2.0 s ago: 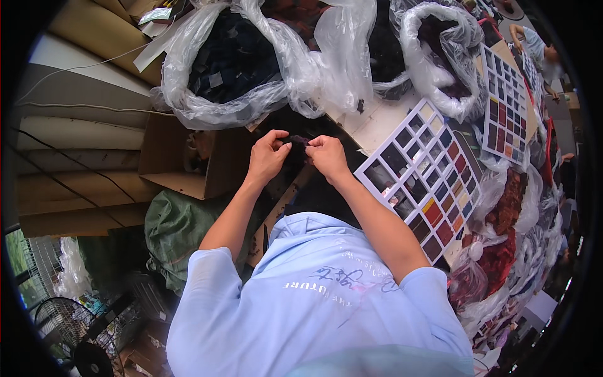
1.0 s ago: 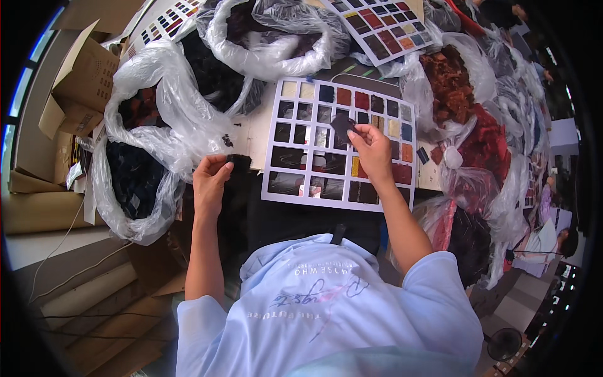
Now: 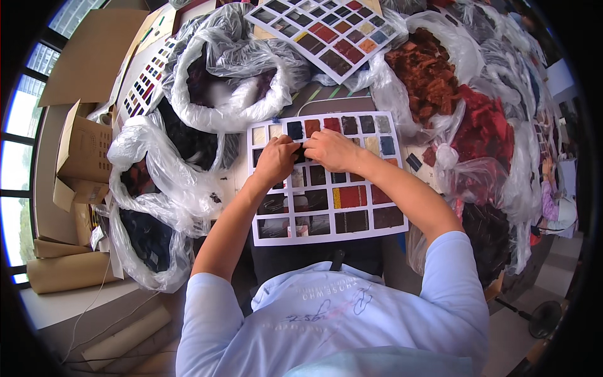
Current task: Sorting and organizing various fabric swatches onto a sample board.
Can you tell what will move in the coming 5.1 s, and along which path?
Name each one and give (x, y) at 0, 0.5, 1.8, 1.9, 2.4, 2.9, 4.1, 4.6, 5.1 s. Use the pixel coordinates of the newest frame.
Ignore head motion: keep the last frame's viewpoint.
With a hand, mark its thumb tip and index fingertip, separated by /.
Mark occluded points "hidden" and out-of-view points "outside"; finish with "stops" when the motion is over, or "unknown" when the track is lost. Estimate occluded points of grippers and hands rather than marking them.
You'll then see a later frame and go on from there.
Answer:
blue fabric swatch: hidden hidden hidden hidden hidden (323, 66) (211, 276) (212, 258) (290, 173)
rust orange fabric swatch: hidden hidden hidden hidden hidden (414, 68) (223, 280) (238, 249) (320, 174)
left hand: (295, 155)/(297, 149) (294, 154)/(292, 154) (332, 66)/(327, 61) (332, 69)/(328, 64) (323, 74)/(321, 61) (319, 76)/(323, 70) (216, 280)/(213, 276) (215, 263)/(211, 258) (285, 176)/(281, 173)
right hand: (314, 158)/(312, 157) (313, 150)/(317, 151) (438, 79)/(434, 78) (436, 81)/(433, 79) (402, 68)/(402, 56) (409, 73)/(412, 68) (240, 267)/(239, 269) (265, 235)/(261, 234) (331, 167)/(332, 164)

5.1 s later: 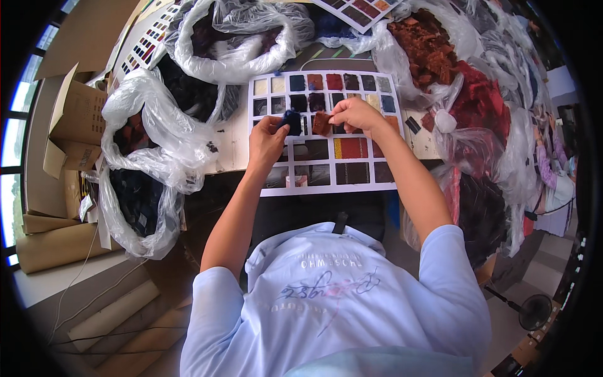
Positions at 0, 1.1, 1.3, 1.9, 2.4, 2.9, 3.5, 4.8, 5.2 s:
red fabric swatch: hidden hidden hidden (436, 105) (397, 190) (390, 192) (362, 167) (313, 147) (312, 150)
large dark brown fabric swatch: hidden hidden hidden hidden hidden hidden (477, 184) (308, 174) (312, 175)
left hand: (286, 127)/(281, 126) (301, 120)/(299, 115) (323, 128)/(320, 123) (362, 138)/(358, 132) (418, 195)/(426, 191) (422, 200)/(420, 195) (407, 174)/(403, 170) (309, 143)/(312, 139) (292, 157)/(301, 142)
right hand: (332, 121)/(334, 119) (331, 119)/(334, 115) (439, 102)/(440, 102) (462, 123)/(465, 121) (438, 210)/(440, 206) (439, 199)/(446, 191) (467, 189)/(468, 188) (322, 172)/(320, 169) (325, 174)/(320, 157)

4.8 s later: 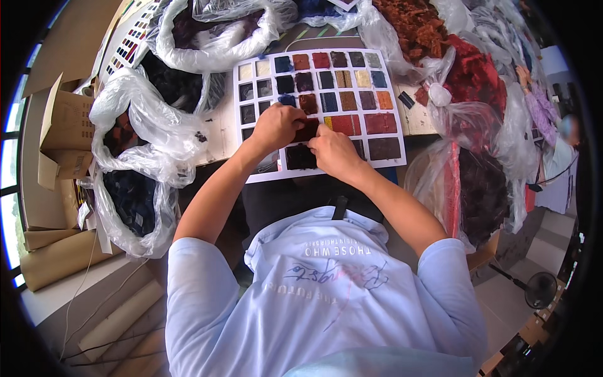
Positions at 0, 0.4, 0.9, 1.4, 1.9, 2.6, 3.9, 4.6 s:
white swatch sample board: (318, 111) (318, 111) (318, 111) (318, 111) (333, 117) (501, 119) (505, 92) (505, 92)
white swatch sample board: (343, 4) (343, 4) (343, 4) (343, 4) (343, 4) (343, 4) outside (313, 108)
red fabric swatch: (306, 130) (306, 133) (315, 140) (316, 139) (316, 139) (316, 139) hidden hidden
left hand: (300, 124)/(303, 120) (283, 140)/(292, 124) (290, 142)/(299, 136) (280, 140)/(274, 124) (276, 176)/(277, 176) (316, 173)/(313, 177) (283, 151)/(280, 153) (251, 153)/(252, 147)
right hand: (315, 153)/(313, 151) (318, 156)/(313, 138) (318, 160)/(308, 137) (330, 158)/(332, 135) (366, 170)/(363, 162) (531, 171)/(534, 160) outside (409, 135)/(403, 124)

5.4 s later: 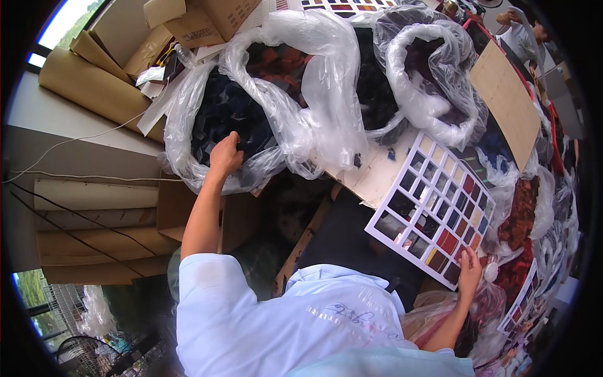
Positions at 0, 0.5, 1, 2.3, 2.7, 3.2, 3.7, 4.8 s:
navy fabric swatch: (238, 141) (274, 77) (266, 93) (457, 167) (450, 166) stops
reddish brown fabric swatch: hidden hidden (275, 92) (454, 172) (453, 171) (453, 173) (455, 175) (458, 174)
left hand: (239, 151)/(238, 140) (275, 83)/(269, 76) (273, 97)/(265, 92) (450, 165)/(453, 162) (440, 173)/(445, 171) (437, 170)/(442, 161) (436, 162)/(439, 160) (365, 119)/(361, 116)
right hand: (466, 254)/(467, 247) (447, 243)/(449, 236) (393, 218)/(394, 207) (451, 170)/(457, 168) (447, 174)/(452, 170) (445, 177)/(450, 172) (449, 175)/(452, 174) (456, 106)/(460, 101)

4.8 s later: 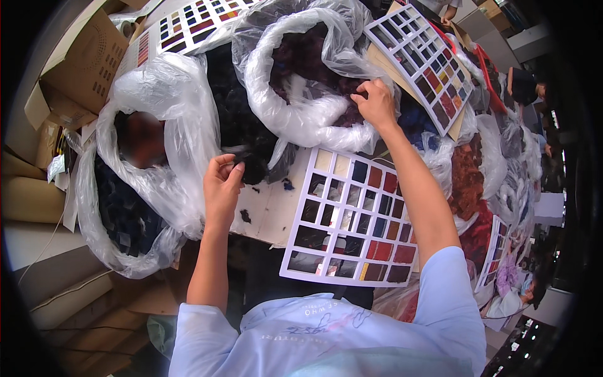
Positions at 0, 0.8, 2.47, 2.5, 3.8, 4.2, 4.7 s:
black fabric swatch: (249, 167) (234, 222) (350, 190) (350, 189) (357, 196) stops
dark purple fabric swatch: (356, 97) (267, 186) (371, 199) stops
blue fabric swatch: hidden hidden hidden hidden (424, 128) (409, 142) (399, 160)
left hand: (241, 164)/(237, 160) (227, 208)/(226, 196) (343, 174)/(341, 168) (344, 174)/(342, 168) (415, 125)/(414, 121) (394, 140)/(388, 138) (382, 153)/(378, 150)
right hand: (357, 95)/(362, 88) (276, 179)/(278, 178) (368, 205)/(367, 205) (369, 204)/(368, 204) (449, 209)/(448, 205) (446, 147)/(446, 150) (448, 151)/(449, 156)

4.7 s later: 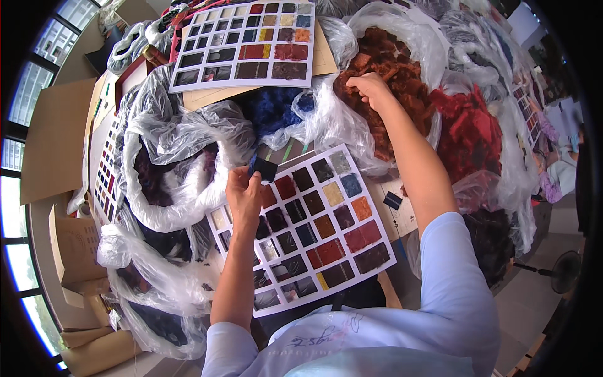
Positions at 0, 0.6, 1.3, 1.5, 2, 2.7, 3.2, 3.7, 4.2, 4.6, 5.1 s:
blue fabric swatch: (263, 170) (254, 221) (322, 260) (363, 250) (300, 190) (270, 252) (271, 241) (269, 246) stops
rust orange fabric swatch: (351, 89) (385, 147) (337, 250) (405, 225) (377, 231) (284, 227) (284, 229) (286, 238) stops
red fabric swatch: hidden hidden hidden hidden hidden hidden hidden hidden (442, 151) (454, 181) (421, 284)
left hand: (256, 171)/(253, 170) (250, 221)/(250, 211) (341, 260)/(344, 242) (359, 248)/(359, 234) (291, 188)/(286, 175) (267, 255)/(267, 253) (272, 245)/(275, 241) (241, 340)/(237, 337) (239, 326)/(236, 322) (330, 286)/(330, 280) (418, 286)/(426, 277)
right hand: (349, 85)/(356, 87) (383, 141)/(386, 133) (351, 243)/(343, 236) (413, 224)/(409, 215) (383, 232)/(379, 218) (288, 226)/(288, 215) (294, 232)/(293, 234) (418, 207)/(418, 200) (448, 159)/(448, 151) (461, 193)/(465, 187) (422, 283)/(422, 281)

